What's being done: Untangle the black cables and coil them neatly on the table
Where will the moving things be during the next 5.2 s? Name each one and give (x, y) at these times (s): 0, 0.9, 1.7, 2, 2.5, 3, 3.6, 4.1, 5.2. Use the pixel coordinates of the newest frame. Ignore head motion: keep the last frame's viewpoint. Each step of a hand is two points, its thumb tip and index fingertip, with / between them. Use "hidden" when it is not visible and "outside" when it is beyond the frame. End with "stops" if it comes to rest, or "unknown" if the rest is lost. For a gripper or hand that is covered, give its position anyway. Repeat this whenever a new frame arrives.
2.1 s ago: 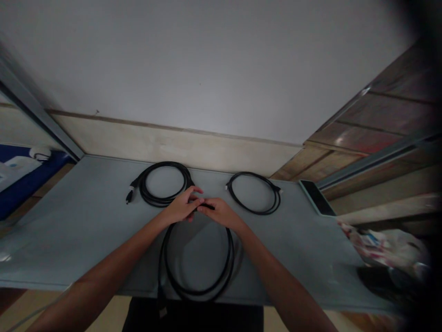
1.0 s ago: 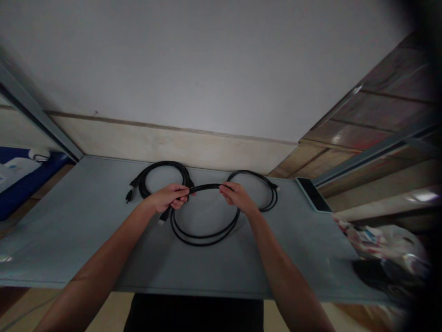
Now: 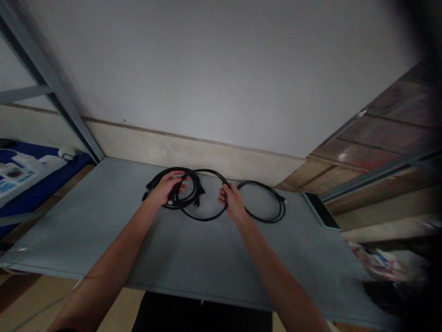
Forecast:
thick black coiled cable: (202, 195) (179, 186) stops
thin black cable: (260, 201) (260, 201) (258, 202) (246, 207) (245, 214) (239, 219) (239, 219) (242, 228) (238, 230)
left hand: (183, 179)/(185, 173) (161, 174)/(161, 172) (228, 214)/(228, 215) (222, 201)/(218, 196) (223, 203)/(220, 197) (219, 198)/(217, 196) (215, 195)/(219, 197) (214, 207)/(223, 206) (214, 199)/(218, 197)
right hand: (223, 183)/(225, 188) (198, 181)/(197, 173) (236, 192)/(228, 188) (219, 199)/(211, 195) (221, 196)/(216, 193) (221, 200)/(218, 197) (223, 197)/(220, 196) (227, 194)/(225, 190) (218, 198)/(213, 198)

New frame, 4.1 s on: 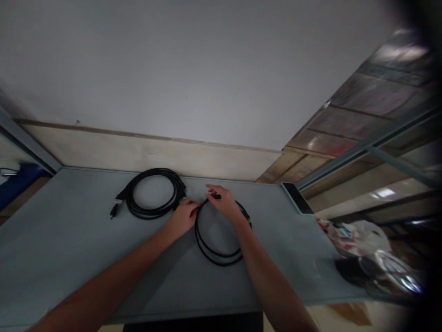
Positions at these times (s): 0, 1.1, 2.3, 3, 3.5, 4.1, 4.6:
thin black cable: (222, 230) (217, 234) (230, 226) (204, 242) (204, 246) (213, 230) (218, 214)
left hand: (196, 209)/(205, 207) (193, 202)/(198, 199) (153, 196)/(159, 192) (195, 200)/(195, 195) (191, 197)/(190, 200) (174, 186)/(170, 187) (169, 184)/(166, 183)
right hand: (208, 194)/(205, 190) (198, 200)/(194, 200) (226, 191)/(225, 191) (205, 196)/(199, 194) (208, 204)/(200, 201) (221, 195)/(214, 191) unknown

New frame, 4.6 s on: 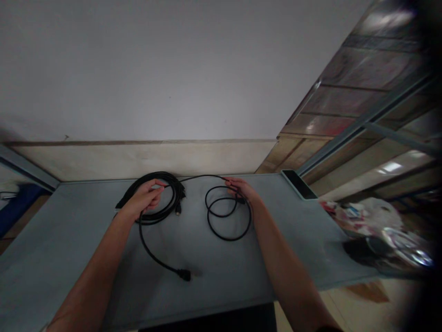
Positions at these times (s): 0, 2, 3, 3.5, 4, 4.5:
thin black cable: (215, 212) (197, 217) (200, 237) stops
left hand: (165, 187)/(163, 187) (156, 187)/(158, 186) (189, 203)/(189, 194) (187, 207)/(189, 196) (185, 196)/(182, 197) (183, 194)/(182, 202)

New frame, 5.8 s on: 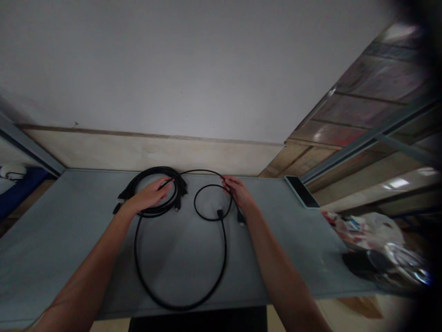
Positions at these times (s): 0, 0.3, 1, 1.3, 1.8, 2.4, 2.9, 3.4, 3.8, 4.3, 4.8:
thin black cable: (190, 226) (193, 227) (202, 232) (204, 238) (205, 242) (207, 242) (208, 244) (204, 241) (201, 235) (196, 229) (197, 229)
left hand: (172, 185)/(174, 181) (183, 190)/(185, 191) (190, 193)/(191, 192) (189, 192)/(190, 187) (196, 206)/(201, 197) (211, 236)/(222, 226) (217, 244)/(223, 243) (190, 192)/(192, 188) (171, 178)/(172, 178) (165, 175)/(167, 176) (175, 184)/(176, 187)
right hand: (225, 181)/(223, 179) (226, 180)/(224, 176) (223, 180)/(220, 177) (215, 187)/(210, 185) (212, 190)/(207, 188) (211, 188)/(207, 187) (211, 189)/(207, 187) (210, 190)/(206, 188) (218, 185)/(213, 183) (235, 179)/(231, 176) (246, 173)/(233, 170)

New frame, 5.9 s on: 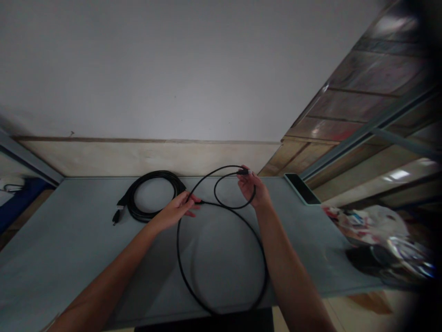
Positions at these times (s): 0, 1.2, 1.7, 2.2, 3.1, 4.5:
thin black cable: (222, 234) (211, 241) (191, 229) (192, 238) (194, 248) (189, 241)
right hand: (246, 173)/(241, 167) (222, 186)/(217, 190) (235, 182)/(232, 181) (239, 183)/(235, 179) (223, 194)/(221, 199) (231, 188)/(231, 190)

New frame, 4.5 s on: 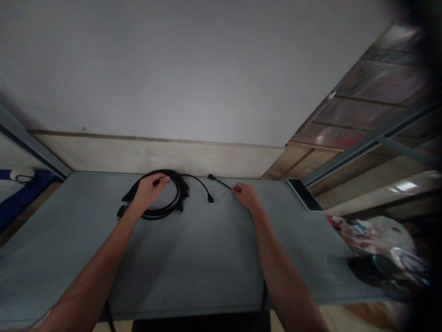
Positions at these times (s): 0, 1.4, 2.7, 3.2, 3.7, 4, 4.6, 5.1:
thin black cable: (190, 240) (187, 243) (190, 237) (192, 237) (203, 235) (204, 237) (210, 237) (217, 233)
left hand: (169, 178)/(170, 182) (176, 192)/(176, 193) (155, 178)/(154, 178) (162, 178)/(163, 178) (174, 181)/(178, 177) (174, 182)/(178, 179) (184, 188)/(187, 186) (200, 205)/(195, 186)
right hand: (234, 190)/(233, 192) (230, 192)/(230, 192) (241, 188)/(240, 189) (239, 185)/(237, 189) (230, 179)/(225, 185) (232, 179)/(232, 186) stops

